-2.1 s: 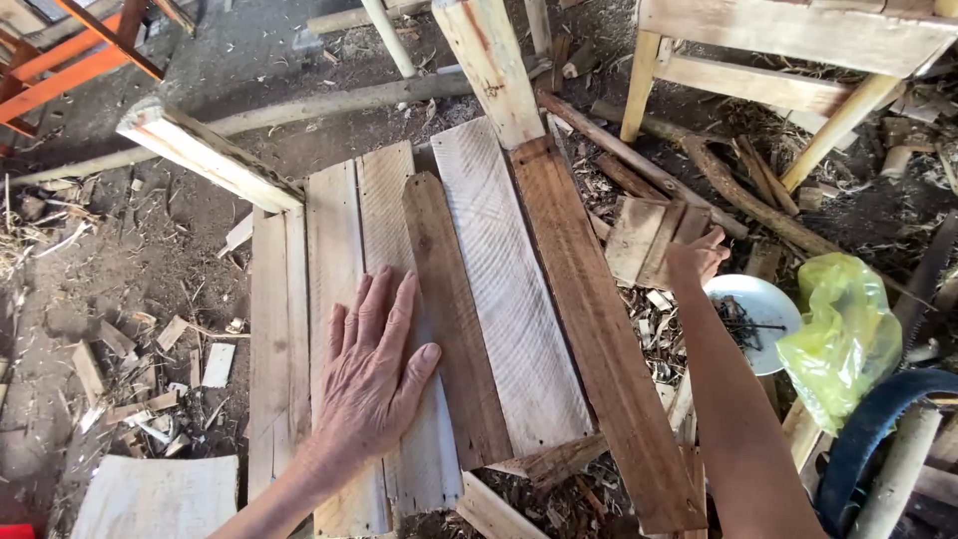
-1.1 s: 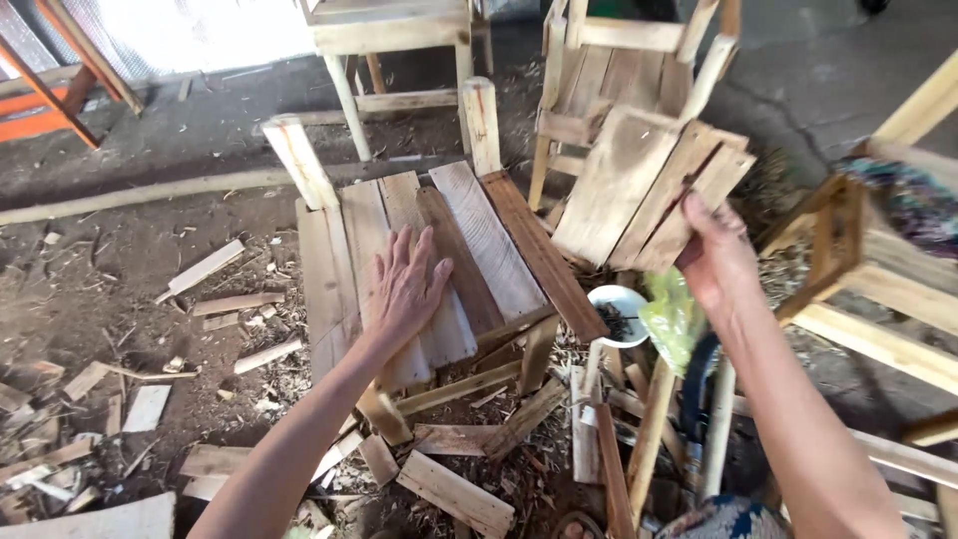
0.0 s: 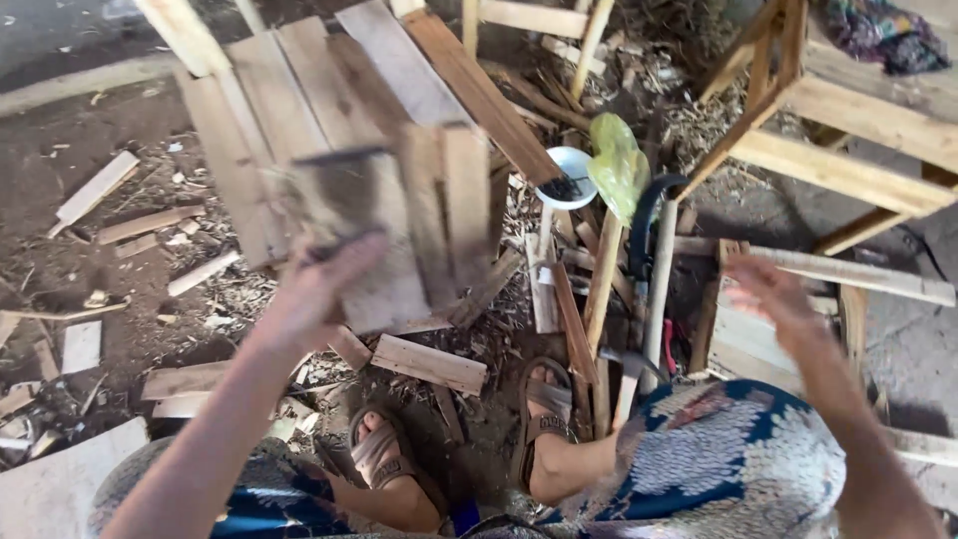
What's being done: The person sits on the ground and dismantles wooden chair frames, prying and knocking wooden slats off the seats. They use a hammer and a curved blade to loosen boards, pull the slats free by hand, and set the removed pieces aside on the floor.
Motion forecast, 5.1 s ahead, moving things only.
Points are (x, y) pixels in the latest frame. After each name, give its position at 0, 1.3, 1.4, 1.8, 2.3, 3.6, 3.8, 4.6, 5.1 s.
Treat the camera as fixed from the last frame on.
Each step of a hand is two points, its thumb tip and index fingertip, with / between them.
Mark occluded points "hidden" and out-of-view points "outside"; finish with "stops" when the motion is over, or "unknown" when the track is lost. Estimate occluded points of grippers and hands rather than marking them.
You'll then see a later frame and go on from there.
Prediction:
small panel of nailed wooden slats: (386, 228) (339, 171) (338, 171) (344, 175) (337, 179) (337, 175) (339, 177) (349, 169) (342, 176)
short brown wooden slat: (465, 202) (382, 143) (382, 144) (377, 149) (382, 148) (381, 150) (383, 155) (389, 145) (390, 145)
claw hammer with black grip: (626, 392) (626, 392) hidden hidden hidden (365, 37) (366, 36) (385, 39) (523, 100)
left hand: (380, 240)/(377, 226) (306, 162)/(279, 144) (304, 169)/(278, 152) (336, 173)/(323, 143) (401, 209)/(401, 156) (410, 183)/(388, 133) (409, 183)/(387, 134) (417, 183)/(388, 126) (431, 134)/(437, 165)

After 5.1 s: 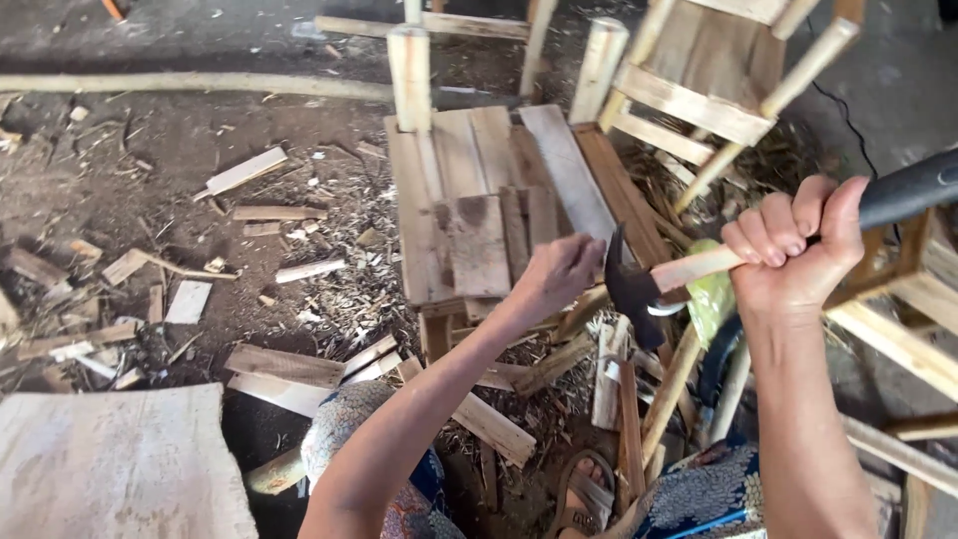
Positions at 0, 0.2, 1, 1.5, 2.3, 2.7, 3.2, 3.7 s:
short brown wooden slat: (542, 220) (542, 220) (542, 220) (542, 220) (541, 248) (535, 244) (538, 256) (531, 243)
claw hammer with black grip: (718, 260) (787, 320) (916, 403) (833, 374) (547, 159) (512, 143) (522, 157) (621, 196)
left hand: (597, 243)/(589, 266) (650, 286)/(640, 310) (660, 322)/(652, 325) (633, 339)/(635, 358) (518, 255)/(515, 235) (513, 251)/(509, 233) (515, 258)/(508, 240) (506, 236)/(512, 226)
right hand: (852, 177)/(806, 237) (907, 233)/(870, 289) outside (905, 290)/(899, 341) (500, 72)/(524, 95) (459, 60)/(486, 77) (503, 61)/(517, 97) (684, 112)/(694, 172)

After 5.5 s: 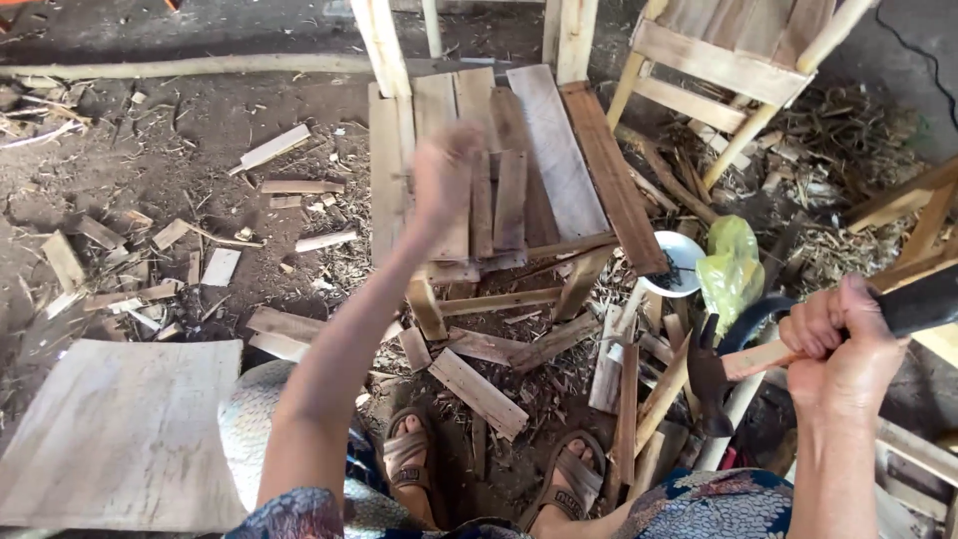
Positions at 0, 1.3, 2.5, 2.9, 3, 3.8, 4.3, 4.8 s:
small panel of nailed wooden slats: (470, 210) (474, 210) (387, 161) (405, 175) (427, 190) (491, 220) stops
short brown wooden slat: (510, 199) (515, 202) (421, 119) (445, 140) (469, 165) (565, 212) (548, 227) (554, 254)
claw hammer with black grip: (778, 353) (665, 318) hidden (709, 418) (709, 418) hidden hidden hidden
left hand: (478, 150)/(486, 141) (469, 193)/(449, 155) (333, 119)/(335, 127) (365, 130)/(366, 142) (392, 145)/(385, 155) (483, 172)/(471, 172) (482, 153)/(468, 176) (476, 151)/(462, 179)
right hand: (839, 279)/(847, 332) (708, 245)/(722, 287) unknown

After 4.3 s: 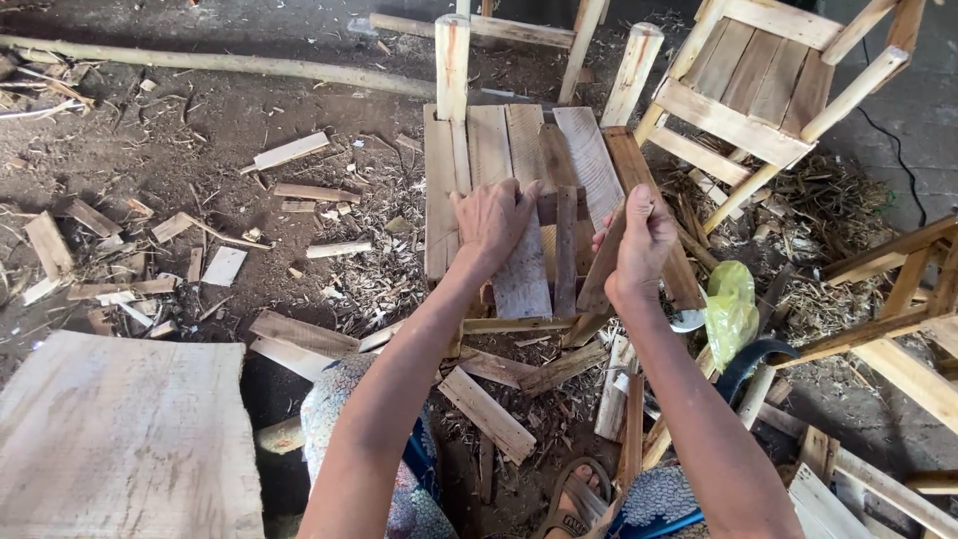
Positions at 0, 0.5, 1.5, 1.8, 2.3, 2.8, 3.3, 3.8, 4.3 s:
short brown wooden slat: (605, 262) (612, 288) (745, 300) (742, 303) (742, 276) (666, 263) (654, 262) (655, 263) (633, 292)
left hand: (541, 186)/(520, 206) (528, 183)/(506, 208) (671, 293)/(691, 274) (676, 316)/(681, 305) (674, 288)/(678, 289) (633, 239)/(635, 243) (639, 245)/(636, 261) (639, 239)/(645, 243) (644, 281)/(658, 274)
right hand: (645, 187)/(621, 213) (648, 229)/(629, 264) (822, 252)/(821, 283) (799, 260)/(799, 281) (813, 246)/(782, 248) (643, 294)/(679, 230) (646, 295)/(657, 259) (647, 284)/(662, 258) (644, 320)/(671, 268)

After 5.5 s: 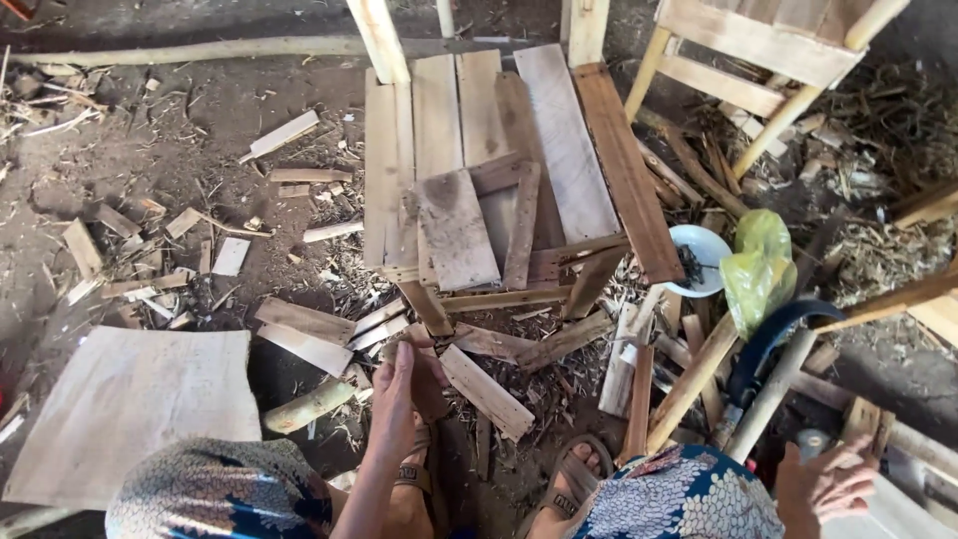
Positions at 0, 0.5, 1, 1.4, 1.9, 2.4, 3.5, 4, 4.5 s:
short brown wooden slat: (419, 371) (393, 353) (364, 320) (360, 289) (318, 294) (335, 250) (331, 238) (388, 239) (384, 274)
curved dark blade with long handle: (763, 344) (761, 344) (621, 335) (32, 300) (128, 247) (179, 196) (229, 188) (288, 206) (247, 232)
left hand: (406, 345)/(431, 344) (399, 341)/(411, 326) (378, 306)/(401, 287) (378, 288)/(394, 269) (327, 283)/(345, 252) (358, 244)/(370, 228) (364, 239)/(364, 225) (393, 259)/(397, 223) (406, 288)/(405, 300)
right hand: (778, 442)/(854, 434) (740, 399)/(776, 407) unknown

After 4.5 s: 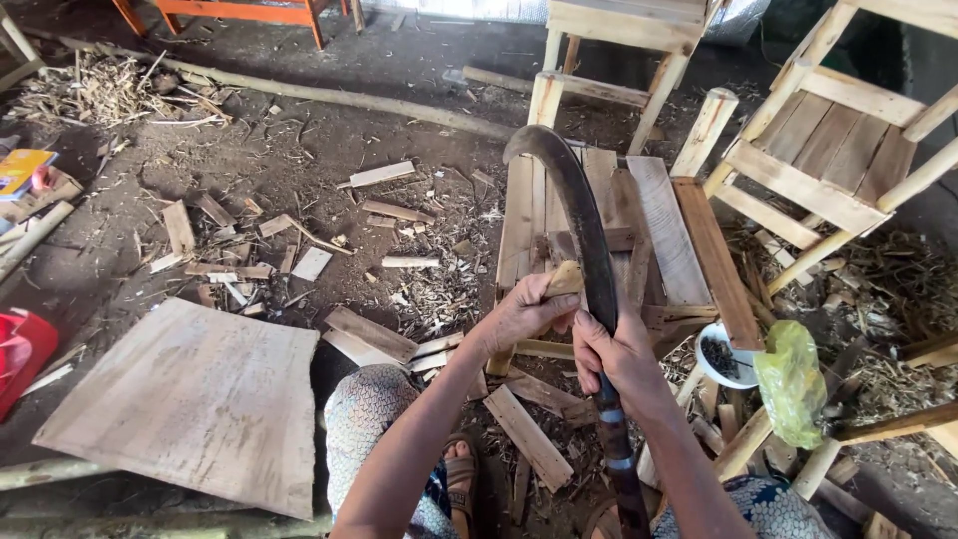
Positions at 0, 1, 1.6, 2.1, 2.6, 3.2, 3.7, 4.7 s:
short brown wooden slat: (564, 284) (557, 281) (550, 253) (548, 259) (550, 280) (543, 286) (534, 291) (562, 344)
curved dark blade with long handle: (584, 217) (575, 218) (561, 189) (556, 199) (608, 202) (594, 234) (593, 240) (596, 245)
left hand: (580, 299)/(578, 308) (573, 276)/(575, 270) (576, 250)/(576, 262) (565, 272)/(562, 278) (557, 278)/(569, 274) (548, 295)/(570, 260) (543, 284)/(560, 257) (576, 311)/(590, 321)
right hand: (580, 311)/(580, 262) (568, 307)/(563, 269) (559, 280)/(573, 235) (567, 289)/(585, 242) (613, 293)/(594, 304) (596, 295)/(609, 266) (578, 312)/(609, 273) (598, 326)/(604, 294)

